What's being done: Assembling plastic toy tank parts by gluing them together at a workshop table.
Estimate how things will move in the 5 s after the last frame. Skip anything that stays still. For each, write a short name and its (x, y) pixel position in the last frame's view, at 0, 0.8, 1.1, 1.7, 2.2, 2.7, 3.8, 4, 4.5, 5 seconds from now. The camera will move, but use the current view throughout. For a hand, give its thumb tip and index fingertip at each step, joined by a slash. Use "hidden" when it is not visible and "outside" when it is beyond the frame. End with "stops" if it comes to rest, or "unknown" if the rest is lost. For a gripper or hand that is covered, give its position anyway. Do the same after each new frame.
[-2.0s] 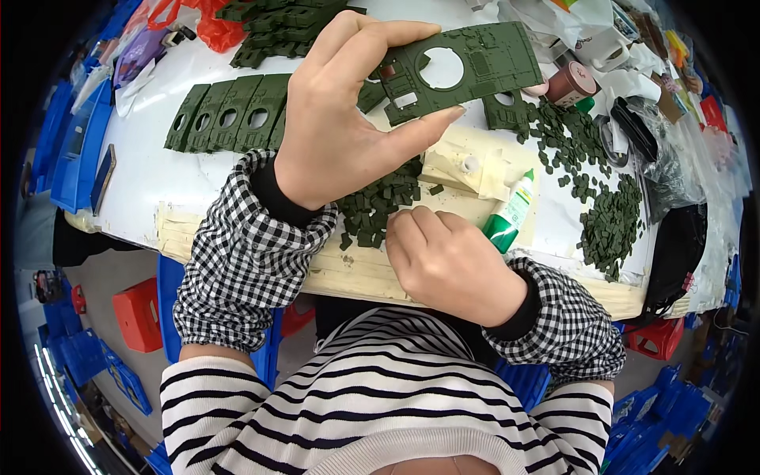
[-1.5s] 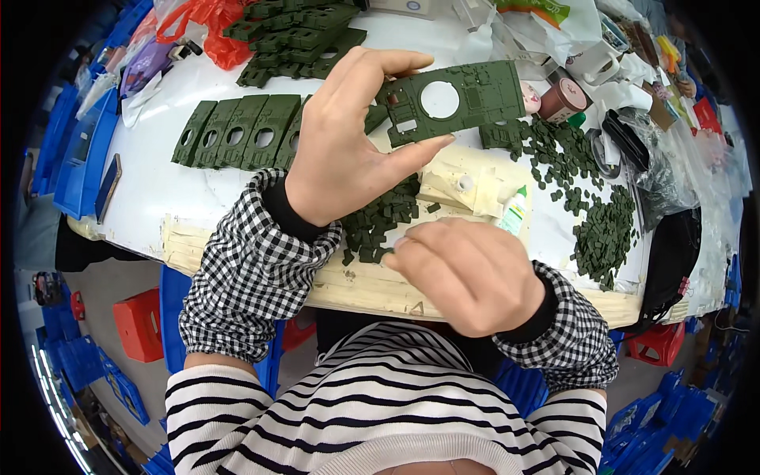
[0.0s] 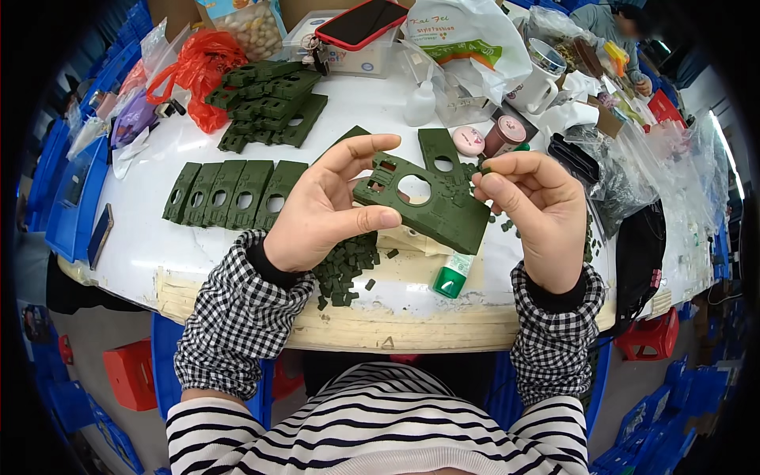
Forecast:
green toy tank hull plate: (425, 199) (435, 239) (438, 246) (437, 247) (436, 244) (433, 266) hidden hidden (379, 338) hidden
left hand: (404, 223)/(396, 145) (416, 256)/(429, 177) (417, 263)/(434, 183) (415, 261)/(434, 184) (416, 259)/(433, 184) (408, 269)/(435, 186) (369, 148)/(412, 156) (358, 144)/(403, 159) (326, 131)/(394, 135) (328, 131)/(397, 139)
right hand: (486, 183)/(481, 163) (429, 227)/(432, 219) (427, 232)/(430, 223) (425, 234)/(431, 225) (425, 232)/(434, 225) (435, 238)/(441, 202) (412, 257)/(388, 209) (395, 266)/(375, 226) (415, 385)/(411, 360) (384, 349)/(380, 311)

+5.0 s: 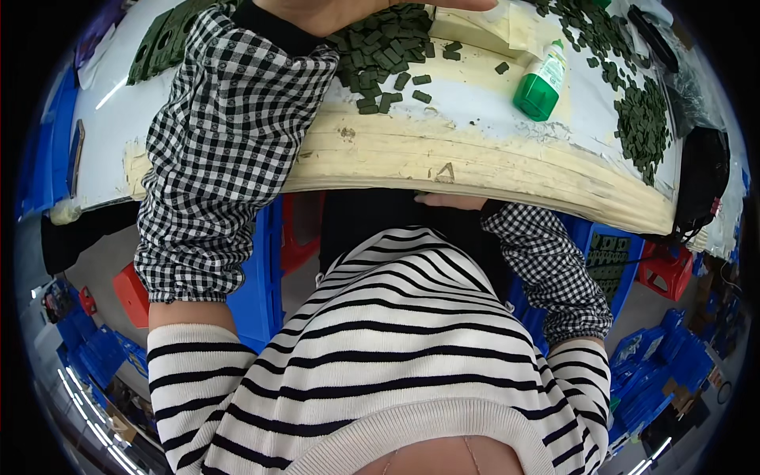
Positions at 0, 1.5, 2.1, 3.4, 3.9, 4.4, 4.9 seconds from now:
green toy tank hull plate: hidden (503, 258) (567, 96) outside outside outside outside
small green plastic hatch piece: (502, 68) (502, 68) (502, 68) (502, 68) (515, 88) (544, 46) outside
green and white glue bottle: (543, 83) (543, 83) (543, 83) (543, 83) (579, 81) (585, 91) (585, 91)
right hand: (422, 213)/(418, 166) (494, 293)/(506, 202) (566, 170)/(644, 4) (565, 130)/(560, 112) (553, 128)/(549, 113) (540, 106)/(541, 100) (585, 7)/(606, 14)

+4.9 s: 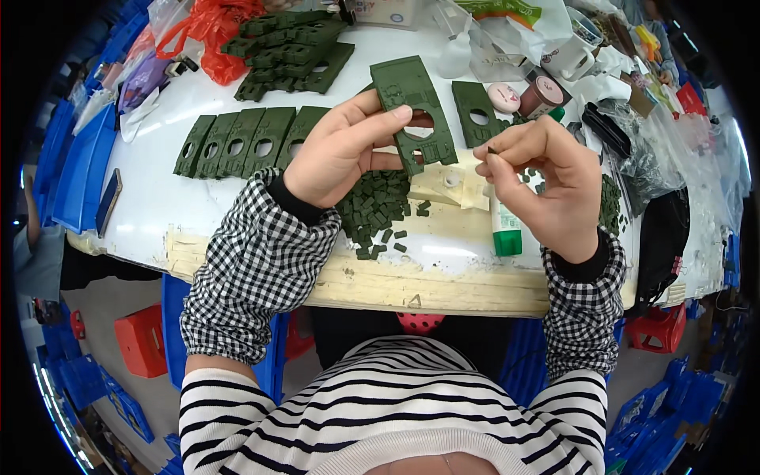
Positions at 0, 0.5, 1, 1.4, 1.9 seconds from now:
green toy tank hull plate: (413, 114) (415, 118) (415, 116) (404, 107) (394, 101)
left hand: (406, 109)/(425, 101) (402, 111)/(421, 101) (404, 111)/(419, 102) (390, 101)/(409, 92) (377, 90)/(397, 83)
right hand: (490, 166)/(505, 167) (492, 151)/(484, 138) (498, 143)/(484, 147) (455, 221)/(455, 217) (574, 199)/(577, 197)

